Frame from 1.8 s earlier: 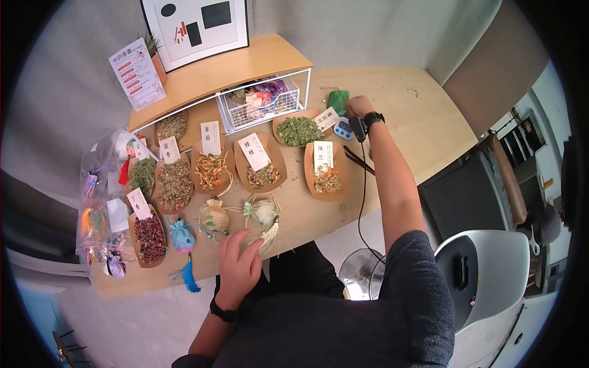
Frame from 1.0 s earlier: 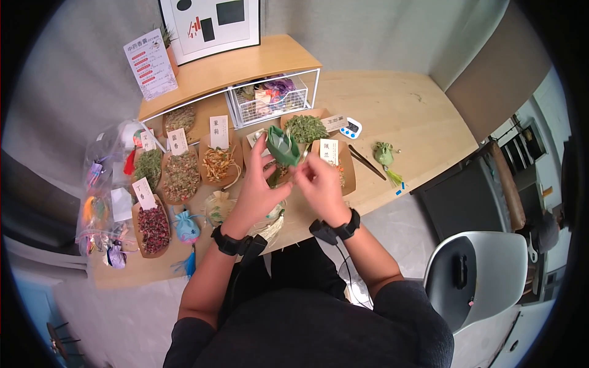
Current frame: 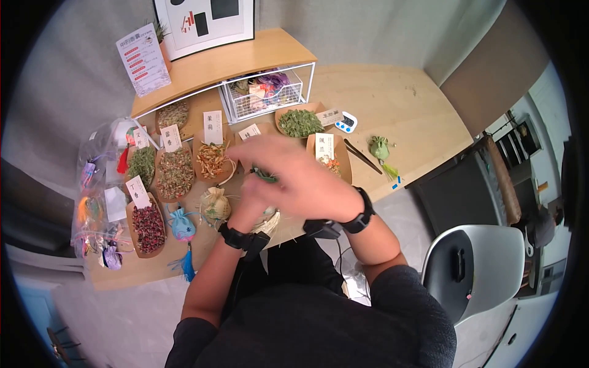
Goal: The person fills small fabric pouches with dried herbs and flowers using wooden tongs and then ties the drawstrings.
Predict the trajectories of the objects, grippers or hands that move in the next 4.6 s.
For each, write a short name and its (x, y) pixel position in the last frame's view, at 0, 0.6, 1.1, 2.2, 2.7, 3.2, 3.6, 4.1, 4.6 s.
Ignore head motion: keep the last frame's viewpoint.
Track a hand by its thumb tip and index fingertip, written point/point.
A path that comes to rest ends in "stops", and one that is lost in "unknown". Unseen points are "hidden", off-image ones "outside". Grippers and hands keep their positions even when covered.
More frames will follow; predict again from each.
green fabric drawstring pouch: (264, 175) (268, 163) (279, 179) (283, 172) (282, 167) (282, 170) (285, 169) (304, 198) (304, 198)
dark wooden tongs: (363, 156) (356, 149) (345, 120) (325, 110) (311, 115) (293, 151) (295, 145) (280, 146) (268, 149)
left hand: (286, 176)/(267, 153) (288, 174)/(275, 154) (286, 186)/(275, 163) (290, 181)/(277, 157) (291, 177)/(274, 154) (295, 185)/(281, 160) (291, 182)/(276, 158) (301, 210)/(304, 180) (300, 210)/(302, 181)
right hand: (253, 174)/(240, 145) (357, 152)/(360, 144) (351, 128)/(353, 124) (331, 114)/(335, 113) (318, 121)/(322, 116) (300, 159)/(302, 151) (310, 152)/(311, 140) (293, 150)/(294, 143) (284, 150)/(288, 148)

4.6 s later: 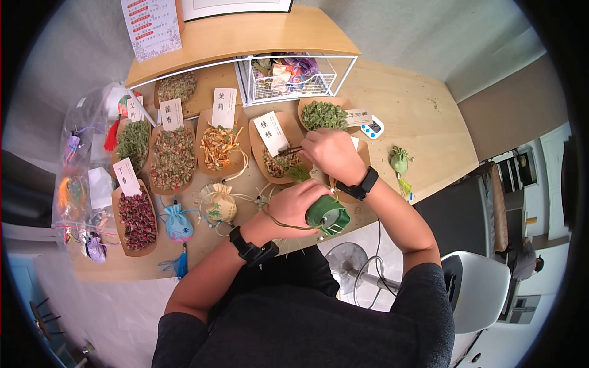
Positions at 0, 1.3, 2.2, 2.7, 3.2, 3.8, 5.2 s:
green fabric drawstring pouch: (328, 214) (312, 182) stops
dark wooden tongs: (294, 150) (361, 119) (352, 110) (352, 109) (360, 109) (351, 163) (338, 117)
left hand: (321, 225)/(329, 195) (318, 197)/(308, 169) (319, 199)/(309, 172) (316, 200)/(307, 173) (317, 198)/(308, 168) stops
right hand: (309, 152)/(314, 150) (370, 122)/(372, 123) (359, 116)/(367, 115) (360, 113)/(366, 113) (371, 115)/(376, 113) (364, 167)/(369, 157) (343, 120)/(349, 120)

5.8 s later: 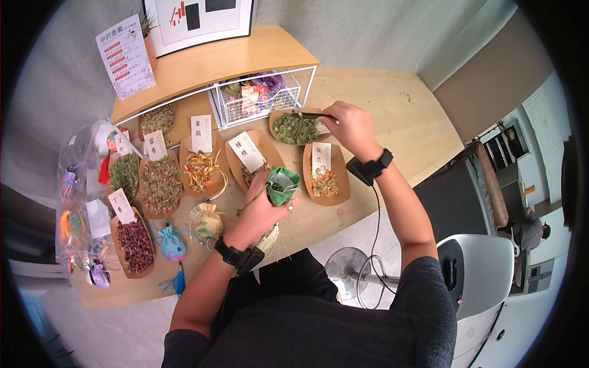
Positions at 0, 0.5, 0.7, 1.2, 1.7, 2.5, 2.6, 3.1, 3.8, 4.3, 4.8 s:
dark wooden tongs: (316, 115) (303, 170) (306, 170) (325, 132) (311, 130) (309, 122) (308, 121) (306, 174) (324, 121) (312, 124) (301, 125)
right hand: (322, 119)/(327, 118) (318, 176)/(320, 166) (321, 177)/(319, 163) (336, 133)/(340, 131) (317, 128)/(328, 131) (317, 122)/(331, 126) (318, 122)/(331, 126) (317, 180)/(336, 175) (334, 121)/(343, 127) (318, 120)/(331, 124) (303, 123)/(318, 125)

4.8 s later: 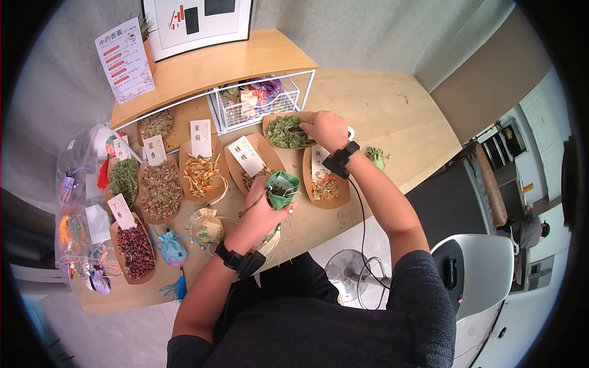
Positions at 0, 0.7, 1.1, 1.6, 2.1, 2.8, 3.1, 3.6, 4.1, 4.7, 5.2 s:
dark wooden tongs: (300, 129) (300, 121) (304, 123) (301, 151) (298, 175) (321, 129) (316, 130) (300, 134) (303, 123) (309, 164) (315, 170)
left hand: (291, 207)/(279, 182) (292, 206)/(279, 179) (294, 205)/(282, 181) (296, 202)/(283, 184) (294, 205)/(278, 179) (296, 207)/(285, 195) (297, 204)/(286, 194) (296, 205)/(285, 193) (296, 210)/(282, 186) stops
right hand: (302, 127)/(317, 129) (307, 120)/(322, 125) (308, 122)/(322, 123) (308, 152)/(323, 150) (307, 177)/(326, 166) (331, 127)/(347, 134) (323, 126)/(337, 129) (302, 131)/(321, 132) (310, 121)/(327, 126) (315, 165)/(338, 159) (333, 175)/(353, 164)

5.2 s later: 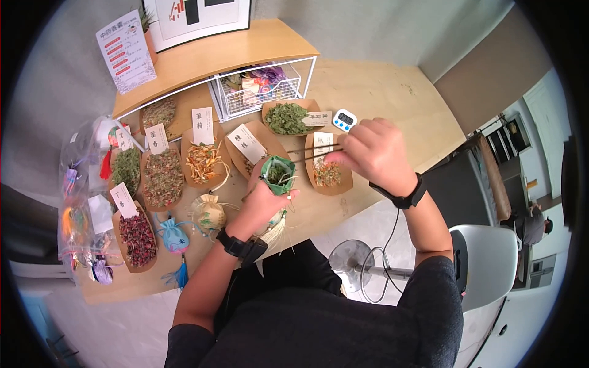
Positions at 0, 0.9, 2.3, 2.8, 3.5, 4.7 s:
green fabric drawstring pouch: (277, 175) (248, 166) (272, 173) (271, 172) (275, 174) (278, 175)
dark wooden tongs: (316, 152) (302, 153) (343, 128) (341, 137) (304, 122) (310, 121)
left hand: (297, 191)/(284, 171) (278, 187)/(266, 149) (287, 191)/(277, 163) (280, 192)/(278, 170) (281, 194)/(279, 170) (287, 195)/(281, 171)
right hand: (334, 157)/(354, 146) (318, 151)/(319, 152) (344, 139)/(357, 137) (341, 148)/(348, 147) (314, 128)/(318, 127) (318, 121)/(326, 121)

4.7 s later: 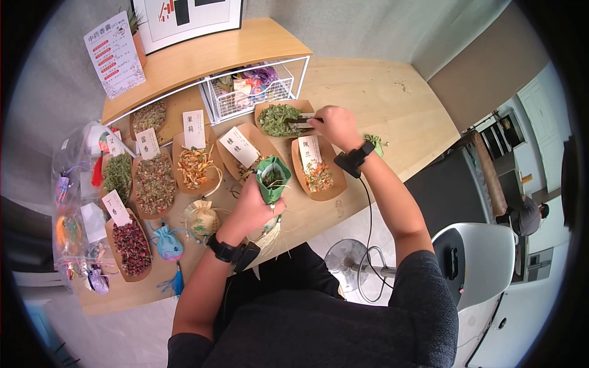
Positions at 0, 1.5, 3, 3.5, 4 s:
dark wooden tongs: (304, 122) (322, 131) (283, 123) (281, 110) (301, 109)
left hand: (281, 199)/(274, 174) (287, 202)/(279, 178) (285, 205)/(280, 172) (287, 205)/(283, 180) (287, 205)/(285, 181)
right hand: (311, 122)/(320, 122) (334, 136)/(340, 130) (292, 125)/(301, 121) (289, 113)/(299, 112) (312, 110)/(320, 113)

